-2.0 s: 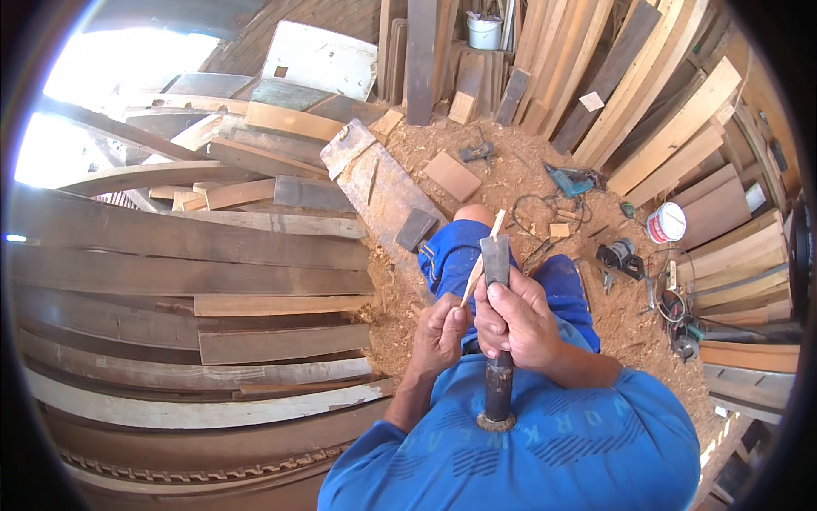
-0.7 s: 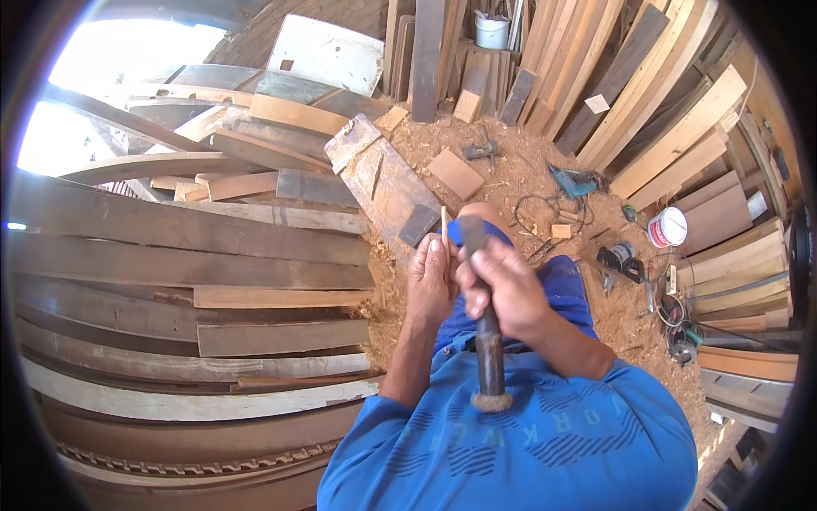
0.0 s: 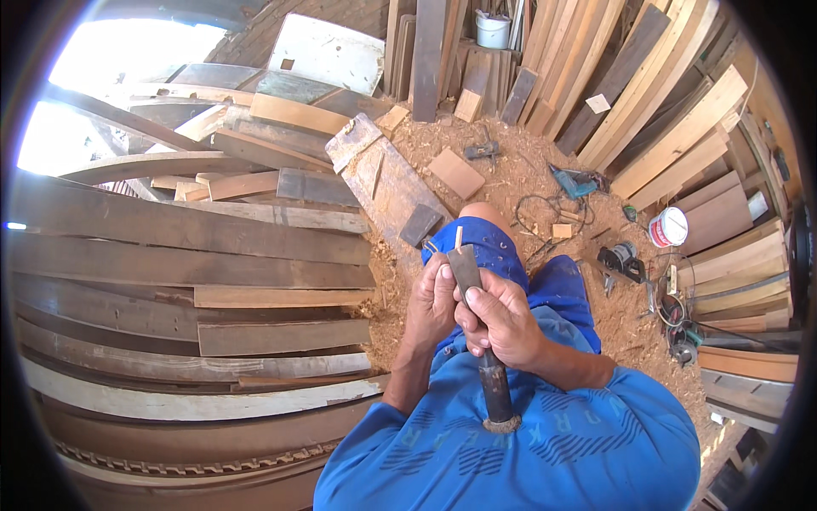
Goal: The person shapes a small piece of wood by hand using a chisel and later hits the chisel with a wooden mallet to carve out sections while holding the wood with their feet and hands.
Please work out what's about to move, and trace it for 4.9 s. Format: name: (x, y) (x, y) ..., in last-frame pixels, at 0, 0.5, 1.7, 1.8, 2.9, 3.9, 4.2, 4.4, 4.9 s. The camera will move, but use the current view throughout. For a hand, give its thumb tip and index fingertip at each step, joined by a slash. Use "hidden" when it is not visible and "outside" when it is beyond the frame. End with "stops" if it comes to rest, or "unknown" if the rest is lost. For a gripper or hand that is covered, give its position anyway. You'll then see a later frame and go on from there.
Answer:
wide chisel with dark handle: (484, 339) (494, 326) (510, 280) (509, 282) (555, 262) (530, 222) (515, 230) (519, 228) (529, 222)
thin whittled wooden peg: (458, 243) (462, 258) (468, 253) (465, 252) (399, 202) hidden hidden hidden hidden
left hand: (445, 263)/(461, 278) (447, 265)/(463, 281) (461, 269)/(475, 279) (458, 267)/(471, 275) (402, 212)/(395, 214) (426, 227)/(407, 210) (431, 220)/(410, 210) (430, 222)/(409, 206) (437, 223)/(411, 209)
right hand: (473, 288)/(459, 298) (488, 271)/(478, 280) (510, 224)/(495, 224) (516, 220)/(499, 219) (553, 223)/(545, 224) (518, 209)/(524, 216) (511, 229)/(509, 230) (498, 225)/(492, 216) (502, 219)/(505, 217)

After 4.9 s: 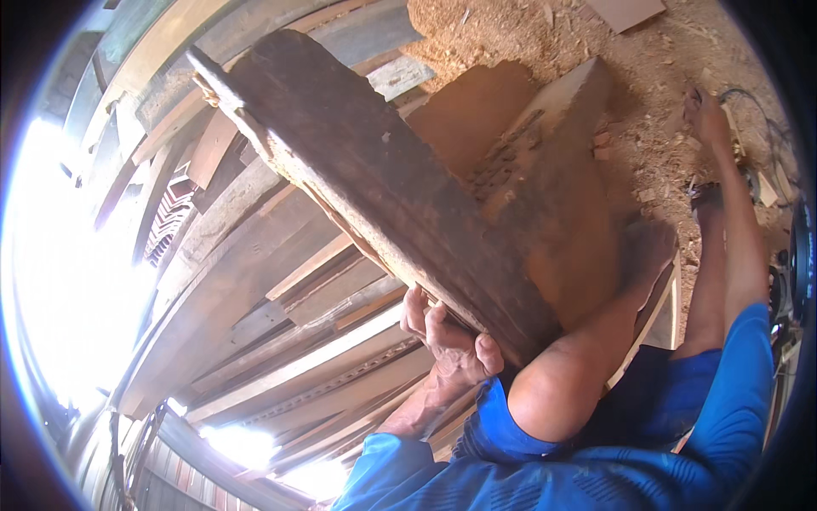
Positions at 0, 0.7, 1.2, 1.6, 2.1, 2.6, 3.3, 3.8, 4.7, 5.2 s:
wide chisel with dark handle: (715, 270) (665, 455) outside outside outside (524, 493) (506, 295) (396, 421) (365, 428) (369, 417)
thin whittled wooden peg: hidden (363, 311) (363, 311) (363, 311) (363, 311) (346, 304) (372, 339) (341, 367) hidden hidden
small reddish wood block: (694, 211) (606, 492) outside outside outside (460, 505) (417, 315) (310, 441) stops
left hand: (489, 335)/(436, 298) (496, 332)/(460, 299) outside (388, 416)/(392, 404) (402, 478)/(420, 482) (405, 326)/(379, 306) (378, 338)/(381, 330) (344, 366)/(358, 372) (364, 363)/(374, 363) (338, 360)/(346, 358)
right hand: (688, 97)/(692, 85) (660, 453)/(702, 431) outside outside outside (483, 480)/(510, 468) (425, 250)/(465, 230) (366, 412)/(365, 396) (339, 414)/(343, 409) (341, 398)/(344, 394)

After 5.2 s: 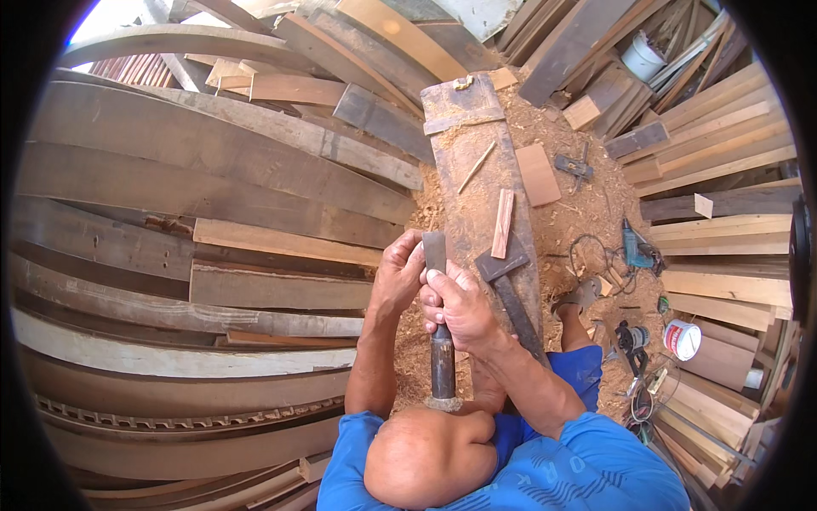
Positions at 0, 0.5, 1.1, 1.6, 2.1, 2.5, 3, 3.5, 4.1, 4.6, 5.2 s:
wide chisel with dark handle: (439, 322) (466, 316) (463, 316) (530, 286) (540, 308) (534, 312) (554, 334) (568, 327) (567, 322) (556, 321) (453, 301)
thin whittled wooden peg: hidden (449, 284) (449, 239) (467, 186) (486, 197) stops
small reddish wood block: (503, 224) (503, 224) (503, 224) (503, 224) (501, 216) (457, 311) (484, 338) (496, 324) (487, 316) stops
left hand: (429, 243)/(438, 243) (446, 291)/(452, 294) (449, 252)/(457, 252) (466, 196)/(463, 177) (499, 231)/(485, 228) (455, 298)/(455, 290) (481, 314)/(477, 311) (488, 314)/(483, 298) (478, 306)/(479, 296) (489, 311)/(484, 299) (492, 302)/(483, 288)
right hand: (431, 273)/(426, 278) (467, 272)/(459, 278) (464, 265)/(458, 268) (536, 244)/(536, 248) (538, 272)/(535, 271) (540, 279)/(535, 268) (558, 305)/(552, 293) (586, 306)/(580, 292) (589, 297)/(581, 281) (577, 295)/(570, 283) (508, 302)/(527, 275)

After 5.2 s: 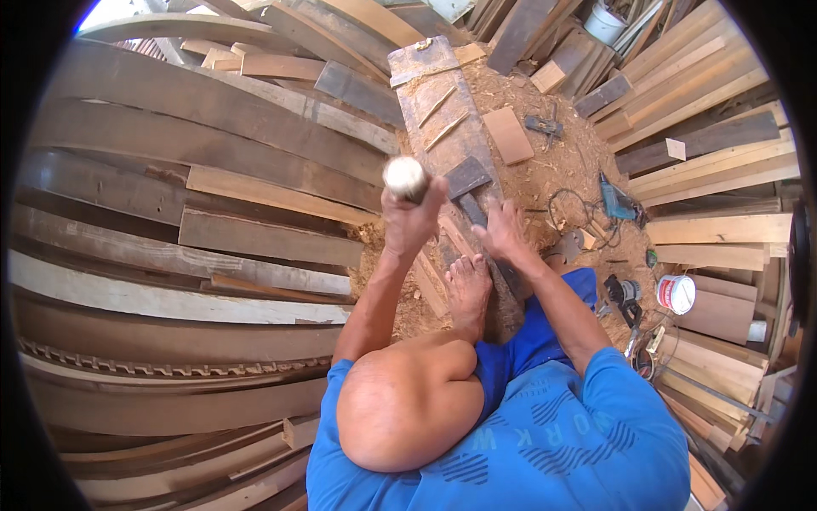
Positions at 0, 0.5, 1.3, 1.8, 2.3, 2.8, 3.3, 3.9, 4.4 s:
wide chisel with dark handle: (408, 189) (413, 193) (435, 212) (424, 206) (413, 200) (422, 207) (413, 229) (426, 223) (431, 220)
dark wooden mallet: (470, 189) (482, 196) (663, 141) (446, 201) (484, 179) (475, 196) (475, 196) (475, 196) (478, 208)
thin split wood strip: hidden hidden hidden hidden hidden hidden (447, 230) (487, 162) hidden
left hand: (445, 187)/(436, 176) (441, 178)/(432, 181) (463, 208)/(456, 205) (461, 206)/(452, 193) (430, 178)/(426, 181) (436, 208)/(422, 196) (436, 231)/(428, 225) (441, 227)/(430, 220) (445, 227)/(438, 216)
right hand: (477, 223)/(494, 198) (500, 243)/(505, 236) (547, 215)/(563, 174) (510, 231)/(508, 209) (483, 223)/(494, 220) (466, 237)/(469, 224) (456, 238)/(462, 234) (481, 190)/(497, 184) (498, 252)/(505, 234)

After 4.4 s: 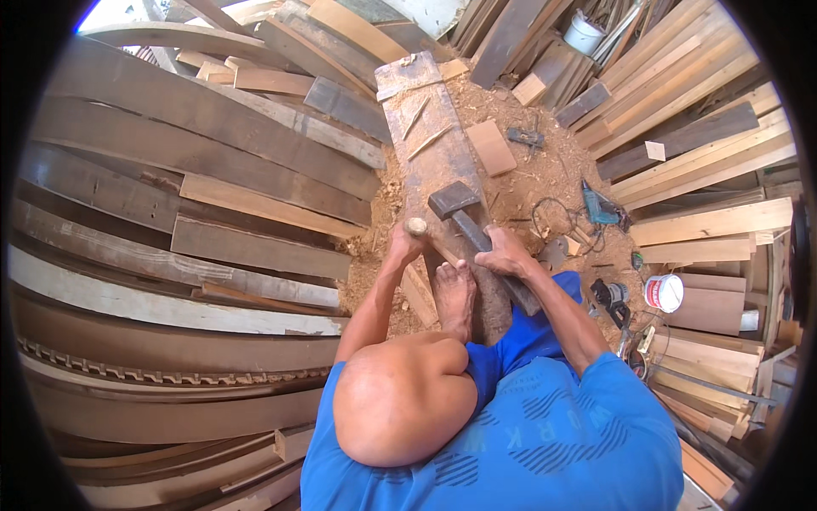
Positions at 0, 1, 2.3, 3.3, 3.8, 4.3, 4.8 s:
wide chisel with dark handle: (416, 229) (409, 221) (418, 244) (458, 279) (396, 217) (395, 220) (406, 225)
dark wooden mallet: (461, 212) (578, 209) (467, 181) (458, 208) (459, 206) (455, 176) (551, 121)
left hand: (430, 235)/(423, 224) (434, 208)/(427, 207) (446, 238)/(442, 232) (484, 300)/(493, 290) (420, 200)/(410, 204) (418, 205)/(408, 207) (428, 208)/(418, 211)
right hand: (482, 255)/(489, 238) (512, 263)/(523, 246) (475, 231)/(481, 212) (452, 272)/(442, 266) (460, 254)/(476, 227) (467, 242)/(473, 214) (487, 223)/(500, 176)

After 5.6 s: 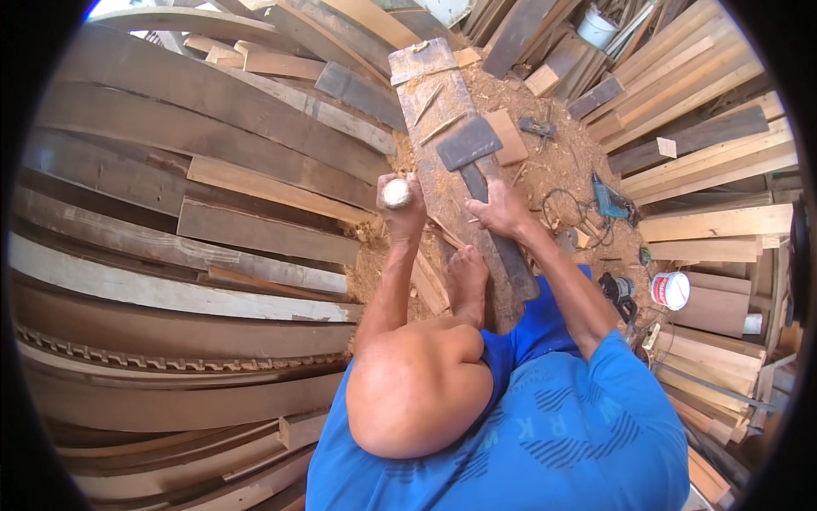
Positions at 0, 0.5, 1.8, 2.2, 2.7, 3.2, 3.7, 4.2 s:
wide chisel with dark handle: (398, 197) (464, 229) (510, 217) (595, 213) (529, 234) (543, 222) (512, 191) (482, 172)
small reddish wood block: (449, 236) (449, 236) (485, 230) (490, 221) (455, 222) stops
dark wooden mallet: (474, 157) (476, 193) stops
left hand: (414, 173)/(406, 181) (502, 249)/(511, 230) (473, 220)/(465, 223) (443, 212)/(438, 210) (441, 215)/(434, 215) (443, 219)/(444, 209) (443, 223)/(444, 213) (445, 228)/(442, 221)
right hand: (470, 203)/(478, 194) (467, 210)/(459, 220) (493, 220)/(491, 225) (578, 174)/(571, 181) (528, 213)/(519, 198) (551, 193)/(521, 187) (511, 217)/(516, 208) (460, 176)/(468, 165)

